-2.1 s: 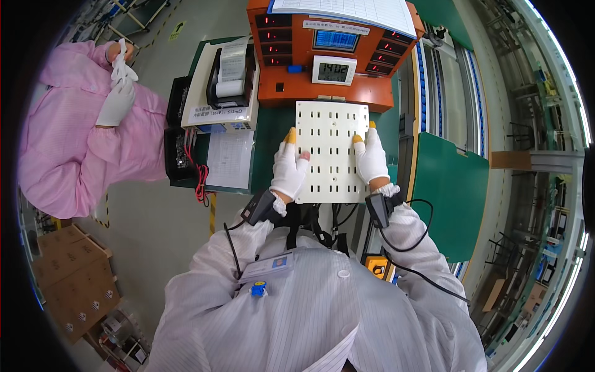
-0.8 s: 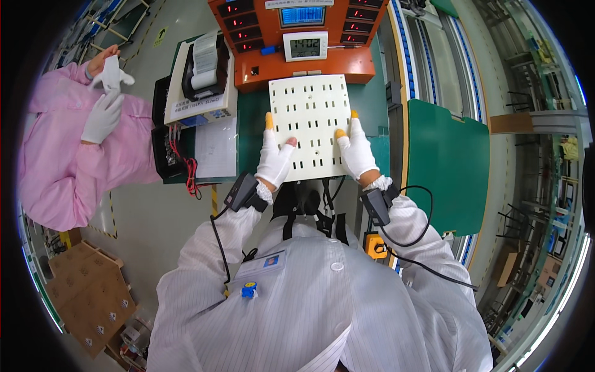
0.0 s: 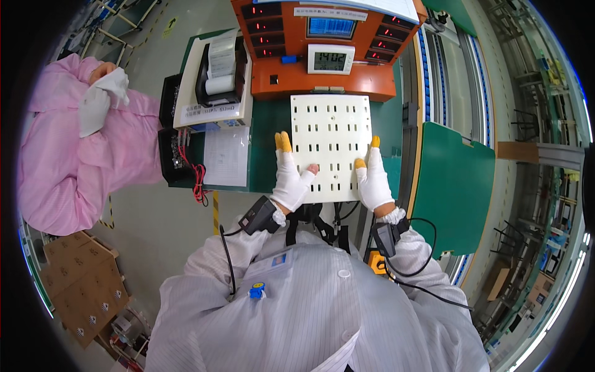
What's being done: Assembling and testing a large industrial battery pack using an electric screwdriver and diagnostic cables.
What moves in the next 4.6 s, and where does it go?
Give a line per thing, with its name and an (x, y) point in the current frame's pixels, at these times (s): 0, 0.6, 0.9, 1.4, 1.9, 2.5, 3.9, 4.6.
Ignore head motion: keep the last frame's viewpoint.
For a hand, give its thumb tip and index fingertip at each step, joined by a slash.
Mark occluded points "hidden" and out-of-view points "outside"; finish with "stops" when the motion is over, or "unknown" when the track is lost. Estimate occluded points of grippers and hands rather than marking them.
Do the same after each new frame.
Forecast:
teal cordless electric screwdriver: hidden hidden (563, 273) (564, 273) (542, 205) (393, 63) (502, 80) (476, 190)
left hand: (310, 163)/(284, 134) (309, 174)/(306, 137) (285, 167)/(281, 130) (272, 175)/(260, 139) (361, 214)/(363, 168) (446, 367)/outside (368, 296)/(388, 267) (180, 153)/(178, 146)
right hand: (359, 162)/(378, 137) (520, 197)/(531, 188) unknown

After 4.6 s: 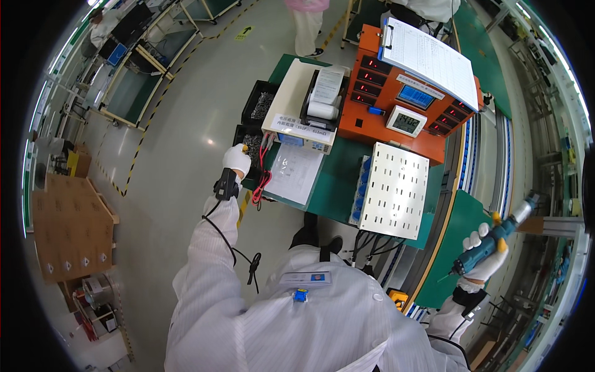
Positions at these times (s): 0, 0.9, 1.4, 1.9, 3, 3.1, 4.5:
teal cordless electric screwdriver: (493, 237) (483, 253) (496, 280) (500, 313) (487, 282) (486, 280) (435, 224)
small metal screw: hidden hidden hidden (418, 268) (411, 247) (411, 246) hidden
left hand: (247, 153)/(246, 146) (239, 135)/(237, 135) (367, 222)/(370, 216) (414, 271)/(415, 264) (408, 252)/(407, 242) (409, 252)/(407, 242) (399, 231)/(407, 219)
right hand: (501, 239)/(492, 218) (480, 258)/(476, 242) (494, 285)/(498, 264) (491, 323)/(491, 295) (478, 280)/(482, 257) (478, 280)/(481, 257) (424, 240)/(435, 226)

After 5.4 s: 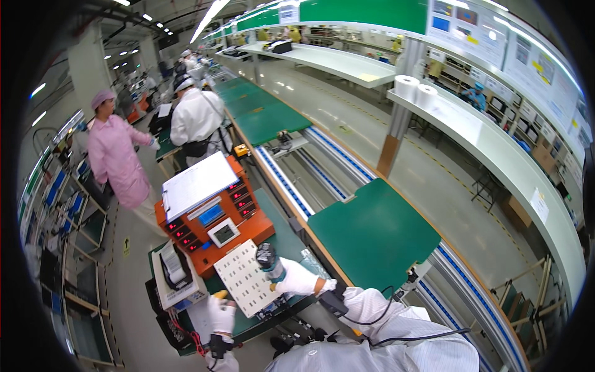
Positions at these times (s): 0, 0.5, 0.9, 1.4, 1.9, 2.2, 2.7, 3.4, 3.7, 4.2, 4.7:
teal cordless electric screwdriver: (271, 264) (281, 268) (270, 285) (267, 286) (269, 280) (283, 282) (318, 287) (268, 290) (248, 290) (260, 292) (250, 299)
small metal screw: hidden hidden hidden hidden hidden (260, 314) (279, 316) hidden hidden hidden hidden
left hand: (231, 306)/(225, 297) (182, 329)/(182, 326) (190, 337)/(190, 336) (180, 328)/(179, 326) (194, 315)/(194, 311) (261, 317)/(258, 316) (281, 320)/(278, 316) (267, 323)/(257, 317) (263, 323)/(249, 312) (187, 328)/(178, 320) (179, 324)/(180, 322)
right hand: (273, 288)/(265, 267) (261, 294)/(262, 277) (249, 309)/(249, 296) (253, 310)/(247, 299) (251, 307)/(254, 286) (263, 308)/(265, 286) (293, 317)/(290, 296) (255, 313)/(250, 294) (240, 314)/(234, 297) (247, 308)/(244, 302) (237, 314)/(236, 303)

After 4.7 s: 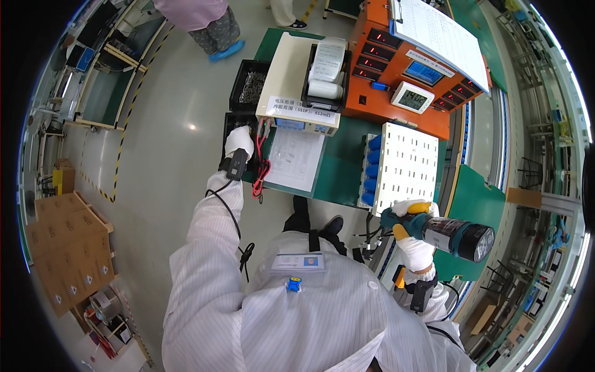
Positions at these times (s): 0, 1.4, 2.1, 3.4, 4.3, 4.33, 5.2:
teal cordless electric screwdriver: (430, 229) (519, 216) (486, 159) (501, 164) (506, 181) (505, 180) (452, 142)
left hand: (246, 133)/(247, 129) (426, 197)/(428, 190) (399, 156)/(399, 129) (291, 133)/(289, 128) (407, 172)/(405, 165) (406, 172)/(404, 165) (370, 153)/(375, 131)
right hand: (391, 222)/(402, 209) (498, 223)/(505, 202) (460, 157)/(473, 145) (485, 163)/(494, 144) (482, 188)/(490, 160) (480, 187)/(489, 160) (415, 144)/(432, 126)

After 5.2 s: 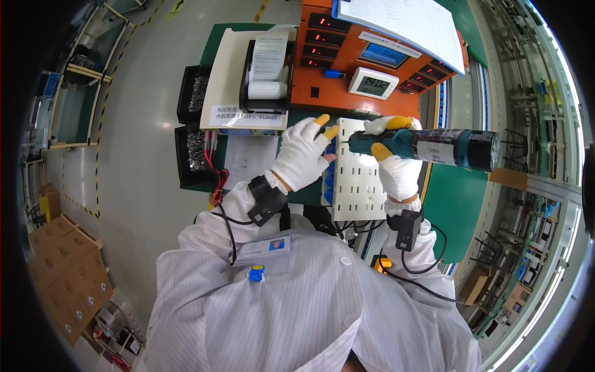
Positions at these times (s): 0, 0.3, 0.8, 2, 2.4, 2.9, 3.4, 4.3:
teal cordless electric screwdriver: (416, 145) (409, 141) (401, 143) (459, 168) (510, 220) (514, 214) (488, 166) (461, 125)
small metal screw: hidden hidden hidden hidden (386, 149) (409, 155) hidden hidden
left hand: (327, 154)/(330, 130) (219, 90)/(217, 79) (213, 91)/(214, 90) (227, 88)/(227, 83) (378, 147)/(379, 138) (405, 155)/(409, 149) (401, 142)/(401, 139) (341, 119)/(344, 114)
right hand: (371, 149)/(391, 127) (368, 140)/(384, 126) (359, 143)/(373, 125) (412, 171)/(435, 139) (486, 227)/(512, 187) (491, 219)/(508, 189) (455, 161)/(474, 147) (431, 129)/(441, 114)

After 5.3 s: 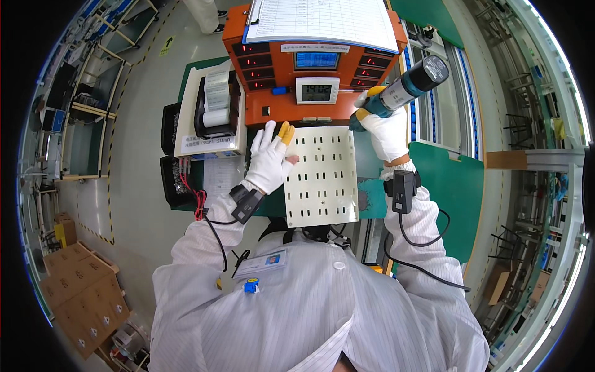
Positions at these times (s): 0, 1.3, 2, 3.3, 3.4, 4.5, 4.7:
teal cordless electric screwdriver: (392, 98) (310, 96) (313, 92) hidden hidden hidden hidden
left hand: (295, 159)/(290, 128) (321, 212)/(324, 188) (307, 227)/(321, 198) (320, 197)/(320, 158) (323, 181)/(317, 146) (261, 141)/(244, 114) (208, 97)/(196, 88)
right hand: (358, 113)/(364, 99) (277, 121)/(280, 107) (283, 109)/(296, 94) unknown

